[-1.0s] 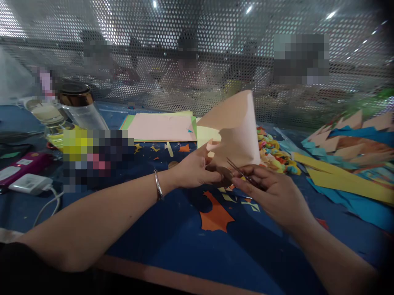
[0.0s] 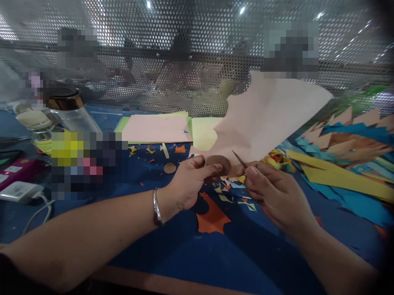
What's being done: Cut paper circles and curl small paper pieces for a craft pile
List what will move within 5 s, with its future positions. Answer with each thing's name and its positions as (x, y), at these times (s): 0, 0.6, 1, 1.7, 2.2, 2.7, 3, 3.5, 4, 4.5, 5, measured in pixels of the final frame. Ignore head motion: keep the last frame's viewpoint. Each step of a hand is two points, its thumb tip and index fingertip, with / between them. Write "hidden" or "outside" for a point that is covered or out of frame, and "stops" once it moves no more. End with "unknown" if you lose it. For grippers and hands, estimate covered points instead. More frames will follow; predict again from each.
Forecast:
peach paper sheet: (271, 115) (287, 119) (322, 132) (309, 152) (328, 161) (326, 168) (328, 173) (312, 178) (317, 180) (313, 180) (318, 177)
larger wooden disc: (218, 166) (222, 167) (223, 170) (222, 169) (224, 168) (225, 167) (225, 168) (225, 169) (224, 170) (223, 172) (220, 173)
left hand: (229, 164)/(221, 165) (235, 169)/(226, 168) (238, 174)/(222, 172) (235, 172)/(221, 162) (238, 173)/(218, 153) (236, 171)/(220, 156) (236, 173)/(225, 165) (235, 173)/(227, 170) (232, 175)/(227, 172) (232, 177)/(229, 173) (228, 180)/(227, 174)

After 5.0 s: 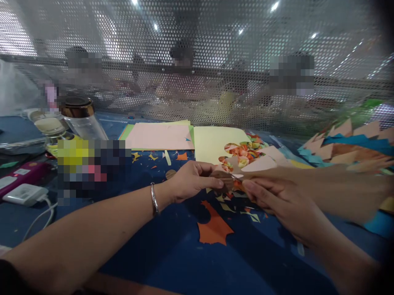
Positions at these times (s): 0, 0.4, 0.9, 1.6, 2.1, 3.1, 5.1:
peach paper sheet: (320, 187) (318, 186) (316, 186) (316, 188) (313, 189) (309, 189) (331, 212)
small scissors: (239, 181) (239, 182) (238, 184) (238, 185) (237, 187) (236, 188) (229, 194)
larger wooden disc: (222, 181) (222, 181) (222, 183) (222, 185) (222, 187) (222, 190) (210, 209)
left hand: (230, 187)/(229, 182) (228, 189)/(229, 184) (228, 192)/(229, 187) (226, 195)/(230, 190) (225, 196)/(230, 192) (225, 200)/(230, 196) (297, 192)/(298, 181)
right hand: (244, 183)/(252, 202) (243, 184)/(255, 205) (241, 186)/(254, 206) (241, 188)/(250, 208) (240, 188)/(238, 202) (238, 191)/(238, 205) (228, 200)/(238, 211)

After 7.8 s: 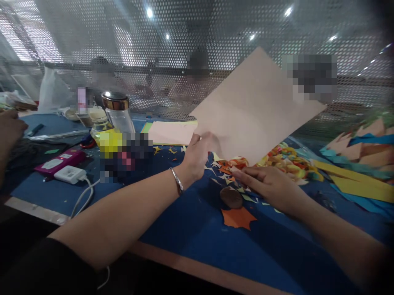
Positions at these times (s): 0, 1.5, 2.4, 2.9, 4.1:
peach paper sheet: (257, 108) (247, 144) (196, 128) (180, 128) (180, 135)
small scissors: (233, 169) (239, 165) (237, 181) (248, 175) (259, 164)
left hand: (211, 132)/(208, 141) (238, 145)/(233, 142) (191, 126)/(182, 112) (186, 128)/(174, 119) (231, 201)/(225, 186)
right hand: (233, 172)/(252, 190) (237, 166)/(248, 186) (227, 183)/(245, 193) (237, 176)/(248, 181) (247, 168)/(262, 176)

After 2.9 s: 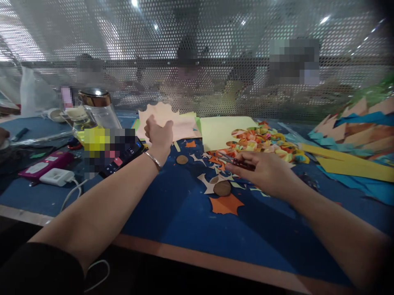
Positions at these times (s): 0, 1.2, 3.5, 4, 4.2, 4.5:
peach paper sheet: (167, 122) (155, 129) stops
small scissors: (236, 163) (245, 152) (257, 138) (254, 138) (249, 141) (228, 156)
larger wooden disc: (222, 188) (216, 185) (196, 185) stops
pale yellow paper sheet: (223, 132) (223, 132) (226, 130) (225, 141) (222, 144) (183, 111)
left hand: (174, 122)/(161, 113) (219, 190)/(214, 176) (215, 129)/(216, 126) (217, 145)/(222, 128) (225, 145)/(229, 142) (190, 103)/(195, 101)
right hand: (224, 165)/(236, 170) (234, 156)/(249, 163) (250, 144)/(261, 154) (247, 140)/(253, 153) (238, 147)/(246, 157) (218, 157)/(223, 162)

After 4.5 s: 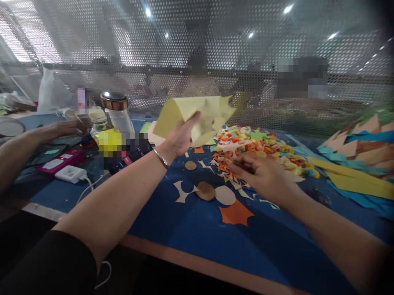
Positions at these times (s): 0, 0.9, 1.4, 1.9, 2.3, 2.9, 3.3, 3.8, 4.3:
small scissors: (239, 164) (196, 166) (232, 159) (233, 164) (232, 165) (244, 152) (246, 149) (247, 148) (251, 147)
smaller wooden disc: (191, 166) (197, 161) (217, 154) (214, 159) (214, 161) (227, 149) (229, 153) (228, 153) (232, 152)
pale yellow paper sheet: (197, 117) (201, 118) (217, 135) (217, 138) (219, 141) (213, 130) (217, 133) (217, 133) (220, 132)
left hand: (204, 110)/(209, 108) (204, 121)/(213, 119) (218, 139)/(228, 146) (220, 152)/(224, 155) (227, 159)/(233, 152) (227, 150)/(229, 143) (232, 145)/(232, 144) (234, 146)/(233, 145) (238, 166)/(238, 150)
right hand: (229, 164)/(234, 170) (192, 170)/(195, 167) (223, 161)/(223, 148) (224, 168)/(220, 153) (224, 169)/(219, 155) (234, 154)/(233, 156) (234, 154)/(237, 162) (232, 154)/(239, 161) (237, 152)/(241, 161)

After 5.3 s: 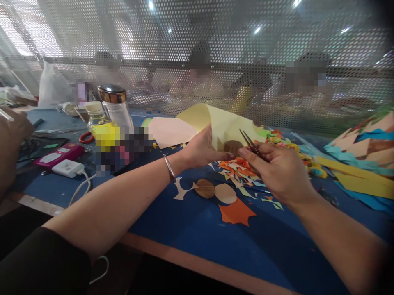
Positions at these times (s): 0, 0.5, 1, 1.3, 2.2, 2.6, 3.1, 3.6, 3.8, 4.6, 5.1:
small scissors: (252, 145) (252, 144) (251, 138) (245, 139) (245, 140) stops
smaller wooden disc: (233, 149) (234, 149) (228, 142) (229, 139) (235, 146) (234, 144) (234, 143) stops
pale yellow paper sheet: (223, 127) (225, 127) (224, 124) (222, 120) (229, 127) (229, 123) (236, 122) (237, 121) (239, 122) (244, 124) (241, 128)
left hand: (241, 160)/(234, 137) (246, 154)/(240, 147) (237, 145)/(228, 140) (239, 140)/(229, 136) (247, 147)/(239, 142) (244, 146)/(236, 141) (244, 145)/(236, 141) (240, 145)/(234, 140) (239, 145)/(233, 139) (239, 146)/(233, 142) (238, 144)/(231, 142)
right hand: (238, 151)/(242, 160) (239, 151)/(250, 165) (252, 141)/(245, 156) (250, 140)/(246, 158) (248, 140)/(247, 162) unknown

